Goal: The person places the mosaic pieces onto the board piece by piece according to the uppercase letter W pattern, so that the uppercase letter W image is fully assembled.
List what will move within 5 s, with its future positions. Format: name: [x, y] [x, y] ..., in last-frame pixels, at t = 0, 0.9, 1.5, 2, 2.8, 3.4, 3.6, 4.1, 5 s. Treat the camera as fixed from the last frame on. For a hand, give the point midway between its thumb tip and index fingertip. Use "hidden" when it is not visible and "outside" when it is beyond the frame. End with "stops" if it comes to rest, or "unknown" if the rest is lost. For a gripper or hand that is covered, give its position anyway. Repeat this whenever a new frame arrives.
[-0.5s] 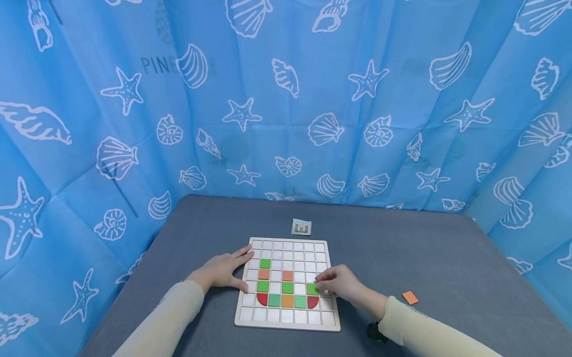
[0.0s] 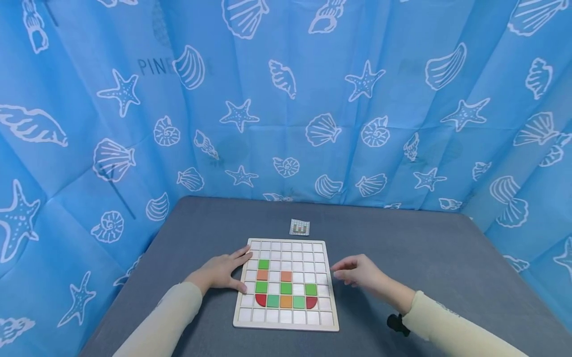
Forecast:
orange square mosaic tile: [408, 296] [408, 296] [407, 297] [408, 296] [401, 282] [363, 264] [357, 263] [343, 267] [320, 277]
right hand: [339, 273] [400, 273] [413, 291] [415, 297] [409, 284] [369, 263] [363, 261] [350, 264] [327, 273]

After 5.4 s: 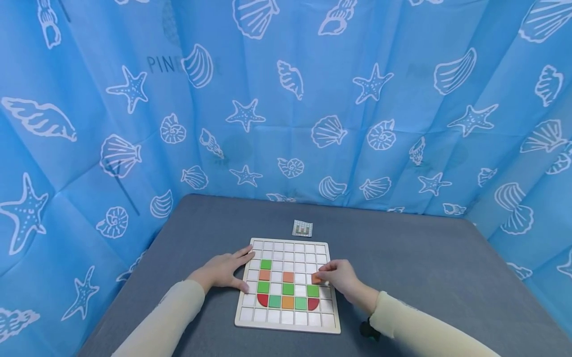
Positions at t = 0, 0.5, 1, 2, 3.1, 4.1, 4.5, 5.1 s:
green square mosaic tile: [412, 326] [412, 326] [412, 326] [412, 326] [408, 318] [400, 305] [378, 277] [346, 259]
right hand: [323, 274] [321, 276] [333, 274] [402, 309] [408, 317] [405, 303] [383, 277] [352, 257]

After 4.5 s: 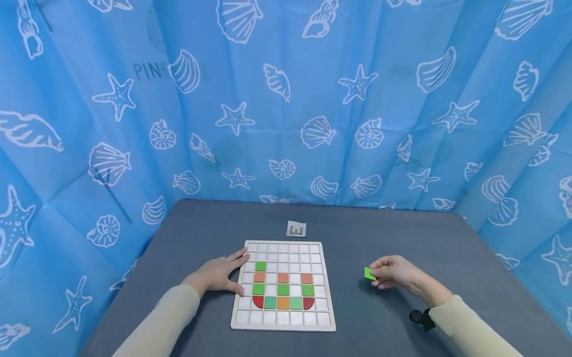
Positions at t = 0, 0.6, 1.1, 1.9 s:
green square mosaic tile: [370, 274] [338, 257] [318, 260] [307, 267]
right hand: [375, 273] [344, 255] [327, 258] [314, 263]

